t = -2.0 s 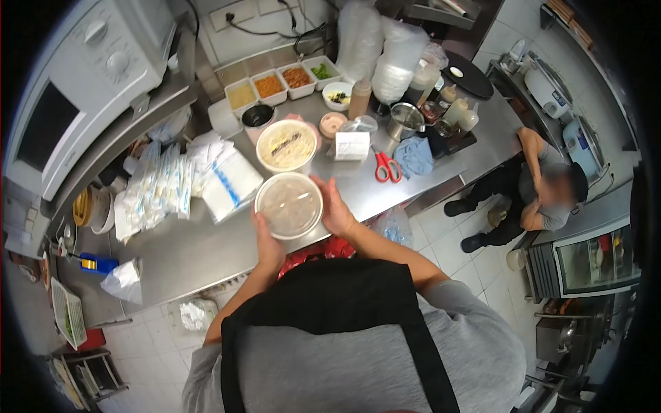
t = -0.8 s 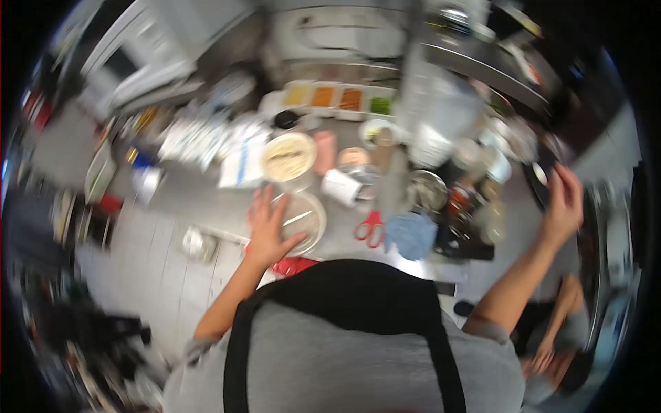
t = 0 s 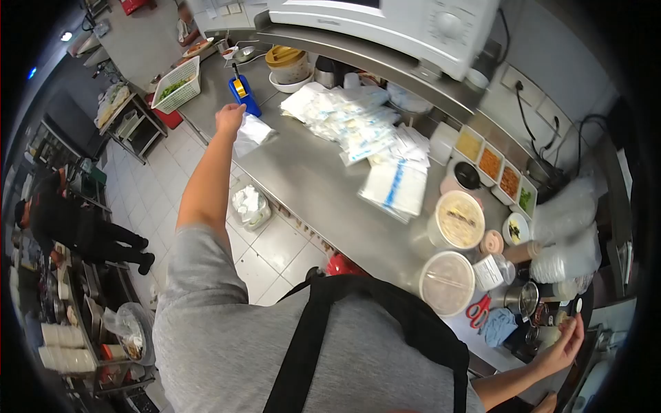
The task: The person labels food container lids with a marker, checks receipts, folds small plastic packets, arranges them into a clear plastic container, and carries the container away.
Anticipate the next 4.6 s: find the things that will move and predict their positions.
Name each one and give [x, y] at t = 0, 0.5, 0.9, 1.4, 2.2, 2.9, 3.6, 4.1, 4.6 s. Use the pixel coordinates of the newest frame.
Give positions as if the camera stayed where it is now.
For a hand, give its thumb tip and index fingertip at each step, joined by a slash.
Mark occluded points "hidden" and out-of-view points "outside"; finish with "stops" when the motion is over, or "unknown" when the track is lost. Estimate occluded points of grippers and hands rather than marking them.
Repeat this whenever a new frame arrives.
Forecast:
black marker: [236, 71] [237, 71] [230, 63] [341, 162] [447, 309] [456, 289] [456, 289] [463, 292] [472, 294]
left hand: [243, 106]/[237, 108] [249, 81]/[241, 75] [239, 62]/[231, 62] [338, 189]/[343, 169] [420, 315]/[421, 301] [403, 302]/[423, 293] [402, 303]/[402, 294] stops
right hand: [573, 325]/[578, 316] [530, 281]/[540, 273] [513, 260]/[523, 252] [374, 216]/[385, 195] [466, 292]/[460, 289] [459, 275]/[459, 283] [461, 275]/[458, 284] [466, 277]/[463, 287] [477, 279]/[473, 288]

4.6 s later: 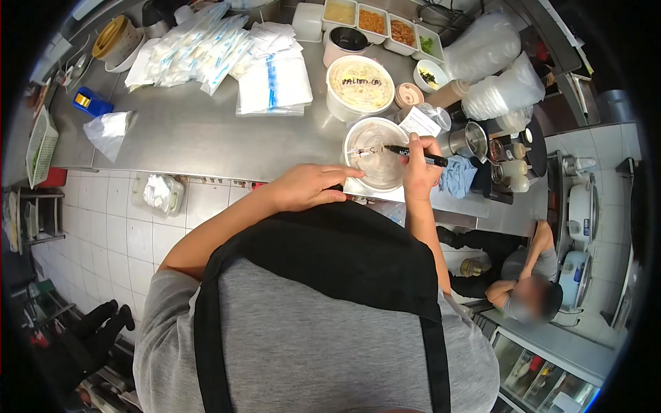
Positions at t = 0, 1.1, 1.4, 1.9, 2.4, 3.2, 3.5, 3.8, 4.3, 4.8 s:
white food tub with clear lid: [376, 153] [376, 153] [376, 153] [376, 153] [376, 153] [385, 130] [383, 60] [375, 59] stops
black marker: [415, 155] [372, 173] [315, 175] [104, 101] [66, 93] [69, 95] stops
paper receipt: [419, 124] [419, 124] [419, 124] [419, 124] [419, 124] [419, 124] [419, 124] [419, 124] [416, 127] [414, 141]
left hand: [342, 199]/[333, 191] [343, 193]/[339, 175] [285, 200]/[276, 178] [86, 77]/[82, 73] [74, 99]/[70, 91] [93, 71]/[73, 62] [127, 81]/[103, 64] [155, 106]/[130, 87] [305, 157]/[299, 133] [397, 147]/[393, 143]
right hand: [412, 136]/[412, 148] [370, 167]/[387, 165] [290, 181]/[311, 172] [222, 80]/[241, 44] [382, 93]/[389, 75] [417, 153]/[409, 149] [414, 75]/[408, 85] [411, 98]/[405, 105] [421, 146]/[433, 139] [422, 157]/[420, 154]

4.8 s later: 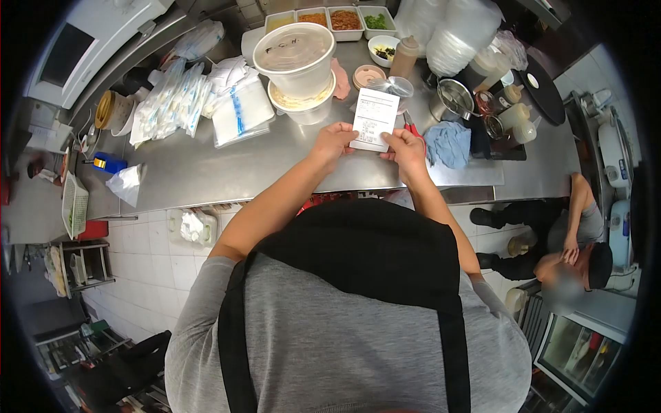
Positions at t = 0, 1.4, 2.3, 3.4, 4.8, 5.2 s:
paper receipt: [374, 120] [375, 119] [374, 106] stops
clear plastic packet with napkin: [125, 184] [125, 184] [125, 184] [137, 198] [159, 177] [159, 175]
left hand: [358, 132]/[355, 129] [347, 126]/[357, 126] [193, 292]/[184, 278] [118, 219]/[108, 204] [125, 196]/[126, 196] [121, 190]/[118, 186]
right hand: [386, 133]/[387, 131] [388, 135]/[389, 137] [225, 206]/[222, 200] [121, 191]/[121, 190] [156, 169]/[159, 169] [158, 163]/[162, 160]

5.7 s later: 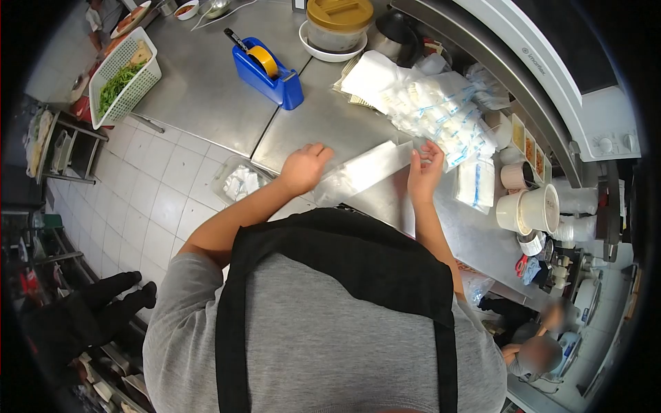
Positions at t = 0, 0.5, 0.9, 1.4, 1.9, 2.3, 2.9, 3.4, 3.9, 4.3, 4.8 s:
clear plastic packet with napkin: [364, 170] [366, 173] [365, 174] [367, 176] [366, 174] [372, 168] [377, 163] [377, 164] [362, 165] [360, 149] [356, 150]
left hand: [321, 164]/[328, 156] [357, 172]/[351, 165] [356, 182]/[357, 165] [342, 182]/[349, 181] [323, 197]/[345, 194] [342, 194]/[343, 185] [357, 175]/[353, 167] [359, 176]/[354, 163] [349, 183]/[342, 164] [351, 166]/[347, 138] [336, 164]/[340, 151]
right hand: [416, 152]/[428, 143] [397, 155]/[403, 146] [372, 170]/[375, 156] [359, 221]/[357, 205] [353, 218]/[352, 211] [363, 204]/[369, 197] [373, 178]/[385, 182] [372, 176]/[390, 174] [365, 170]/[371, 168] [366, 163]/[366, 159] [359, 168]/[360, 167]

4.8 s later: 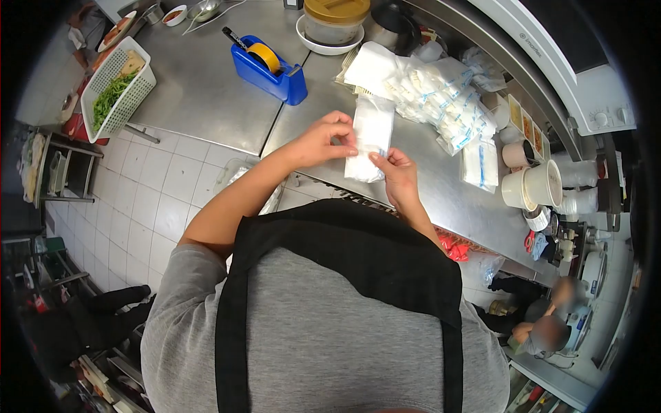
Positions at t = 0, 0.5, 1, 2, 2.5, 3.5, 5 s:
clear plastic packet with napkin: [370, 138] [363, 139] [351, 137] [319, 131] [282, 135] [256, 137] [274, 125]
strip of clear tape: hidden hidden hidden hidden hidden [300, 80] [307, 117]
left hand: [352, 154]/[354, 140] [363, 140]/[360, 128] [350, 130]/[353, 126] [306, 113]/[310, 113] [289, 148]/[281, 122] [268, 151]/[241, 120] [290, 141]/[259, 107]
right hand: [373, 156]/[374, 155] [362, 156]/[366, 149] [353, 159]/[359, 149] [330, 135]/[335, 131] [303, 112]/[303, 112] [305, 79]/[305, 85] [305, 98]/[320, 94]

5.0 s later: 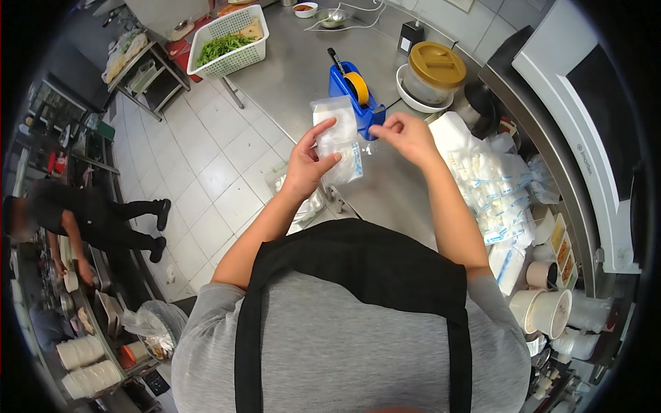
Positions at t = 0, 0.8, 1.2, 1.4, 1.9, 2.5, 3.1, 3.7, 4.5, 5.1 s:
clear plastic packet with napkin: [338, 140] [375, 168] [458, 199] [510, 194] hidden hidden hidden hidden hidden hidden
white bowl of fried food: hidden [292, 76] [292, 76] [292, 76] [292, 76] [316, 63] [446, 244] [504, 341] [497, 334] [497, 334]
left hand: [343, 159]/[333, 121] [346, 147]/[355, 141] [424, 217]/[432, 183] [408, 204]/[411, 171] [286, 74]/[271, 76] [276, 61]/[273, 64] [373, 172]/[366, 171] [495, 318]/[489, 314] [474, 297]/[479, 283] [501, 328]/[508, 316]
right hand: [373, 132]/[387, 135] [402, 176]/[397, 171] [463, 200]/[473, 197] [524, 194]/[531, 188] [521, 210]/[529, 197] [440, 270]/[449, 264] [472, 283]/[480, 278] unknown

